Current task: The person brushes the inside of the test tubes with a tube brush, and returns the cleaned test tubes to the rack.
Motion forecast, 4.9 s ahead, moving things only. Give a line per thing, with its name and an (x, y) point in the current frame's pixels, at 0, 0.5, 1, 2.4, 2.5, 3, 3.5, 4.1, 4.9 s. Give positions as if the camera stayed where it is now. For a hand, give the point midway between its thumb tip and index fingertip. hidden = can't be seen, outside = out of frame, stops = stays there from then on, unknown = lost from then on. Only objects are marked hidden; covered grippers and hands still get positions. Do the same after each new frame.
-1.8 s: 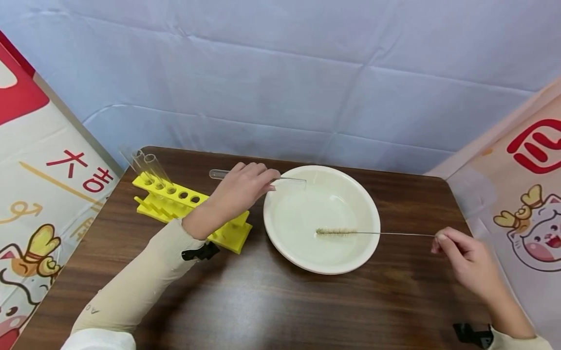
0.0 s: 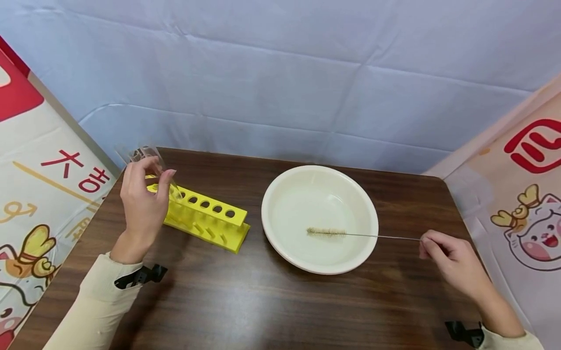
clear glass test tube: (166, 177) (166, 176) (170, 181) (173, 186) stops
clear glass test tube: (159, 180) (159, 180) (159, 180) (159, 180) (159, 180) (159, 180) (159, 180) (151, 175) (129, 150)
left hand: (173, 164) (171, 165) (175, 174) (171, 183) (163, 181) (159, 176) (164, 174) (153, 168) (132, 140)
right hand: (427, 245) (427, 246) (426, 246) (420, 246) (420, 246) (418, 247) (412, 248) stops

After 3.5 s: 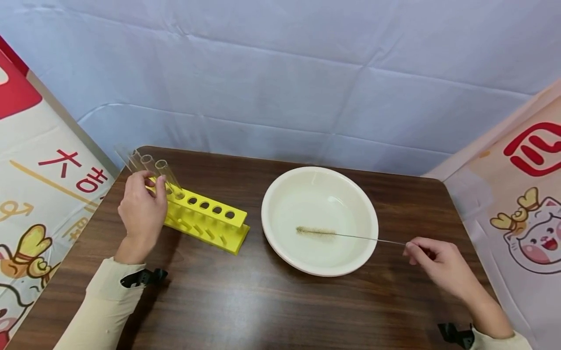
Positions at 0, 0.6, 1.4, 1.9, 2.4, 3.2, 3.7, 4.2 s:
clear glass test tube: (159, 181) (151, 176) (129, 151) (117, 138) (187, 153) (241, 178) (244, 187) (250, 192)
wire-handled tube brush: (359, 237) (361, 237) (362, 235) (360, 234) (360, 234) (373, 227) (375, 219) (372, 214)
left hand: (163, 175) (153, 168) (132, 140) (124, 127) (203, 143) (271, 177) (276, 187) (280, 194)
right hand: (412, 250) (414, 254) (414, 253) (412, 251) (413, 249) (429, 243) (438, 240) (441, 237)

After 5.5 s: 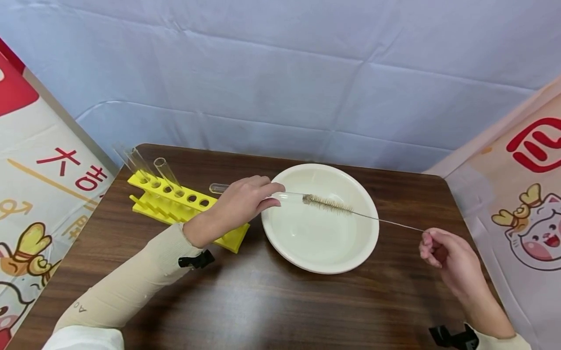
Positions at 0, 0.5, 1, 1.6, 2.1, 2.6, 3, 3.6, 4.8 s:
clear glass test tube: (259, 193) (261, 193) (267, 197) (269, 197) (278, 201) (281, 203) (286, 204) (288, 202) (288, 199)
wire-handled tube brush: (367, 216) (360, 220) (350, 215) (333, 208) (312, 208) (306, 208) (302, 209) (303, 208) (314, 207)
left hand: (288, 198) (292, 201) (297, 205) (299, 204) (307, 209) (310, 211) (315, 212) (317, 212) (316, 207)
right hand: (436, 237) (424, 239) (416, 231) (399, 230) (378, 231) (369, 233) (369, 235) (369, 228) (388, 231)

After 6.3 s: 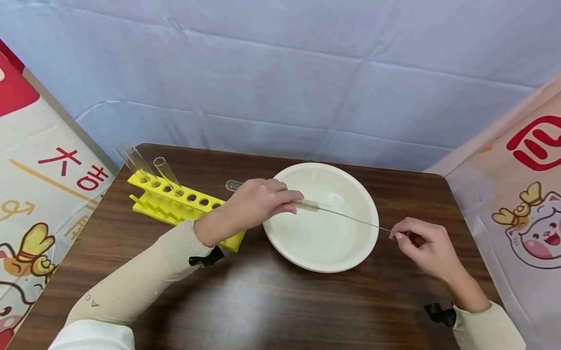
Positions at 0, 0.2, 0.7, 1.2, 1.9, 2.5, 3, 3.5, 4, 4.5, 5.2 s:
clear glass test tube: (278, 196) (277, 196) (267, 195) (267, 193) (262, 189) (263, 190) (263, 191) (263, 193) (261, 191) (271, 194) (276, 192)
wire-handled tube brush: (333, 211) (337, 213) (345, 216) (345, 217) (360, 209) (370, 213) (374, 212) (374, 214) (370, 217) (353, 217) (317, 202)
left hand: (306, 205) (305, 206) (296, 202) (296, 201) (290, 197) (290, 198) (290, 198) (292, 199) (291, 197) (299, 203) (306, 201)
right hand: (402, 236) (404, 234) (409, 234) (411, 238) (427, 226) (440, 224) (449, 223) (442, 234) (443, 245) (427, 237) (388, 223)

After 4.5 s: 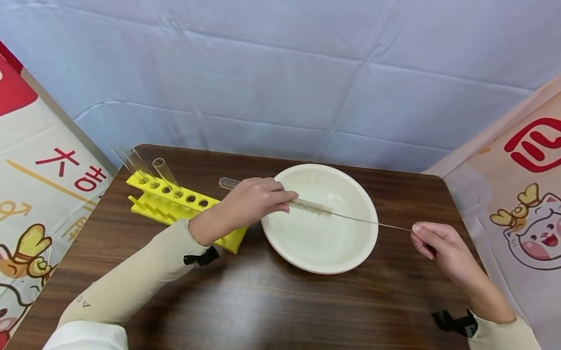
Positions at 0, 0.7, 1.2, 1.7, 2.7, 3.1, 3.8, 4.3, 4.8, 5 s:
clear glass test tube: (271, 195) (276, 193) (281, 196) (285, 195) (277, 199) (275, 197) (269, 195) (261, 197) stops
wire-handled tube brush: (352, 218) (317, 203) (299, 201) (300, 199) (318, 213) (335, 216) (344, 217) (350, 221) (353, 223) (354, 223)
left hand: (299, 204) (306, 202) (310, 205) (314, 205) (304, 210) (302, 208) (296, 204) (288, 204) stops
right hand: (427, 238) (387, 224) (364, 226) (371, 222) (385, 237) (403, 229) (420, 232) (425, 237) (428, 240) (428, 242)

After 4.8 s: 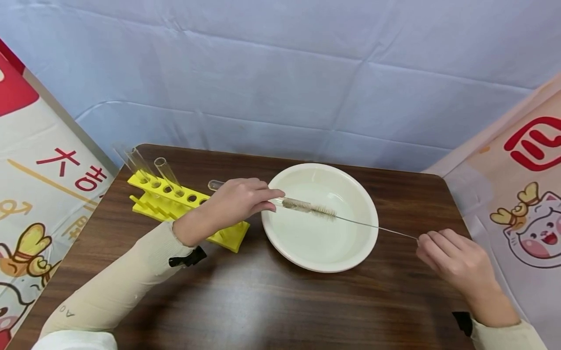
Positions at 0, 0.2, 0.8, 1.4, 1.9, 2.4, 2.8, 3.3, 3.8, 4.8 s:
clear glass test tube: (259, 195) (258, 196) (257, 197) (257, 197) (258, 197) (259, 197) (261, 197) (262, 196) (268, 194) (277, 192)
wire-handled tube brush: (354, 222) (356, 222) (358, 224) (361, 225) (364, 225) (369, 227) (371, 224) (367, 225) (352, 216) (316, 202)
left hand: (287, 203) (286, 203) (284, 203) (284, 204) (285, 204) (286, 204) (287, 204) (289, 204) (295, 202) (304, 201)
right hand: (429, 239) (429, 240) (430, 243) (433, 244) (437, 244) (443, 243) (445, 237) (439, 246) (423, 238) (382, 225)

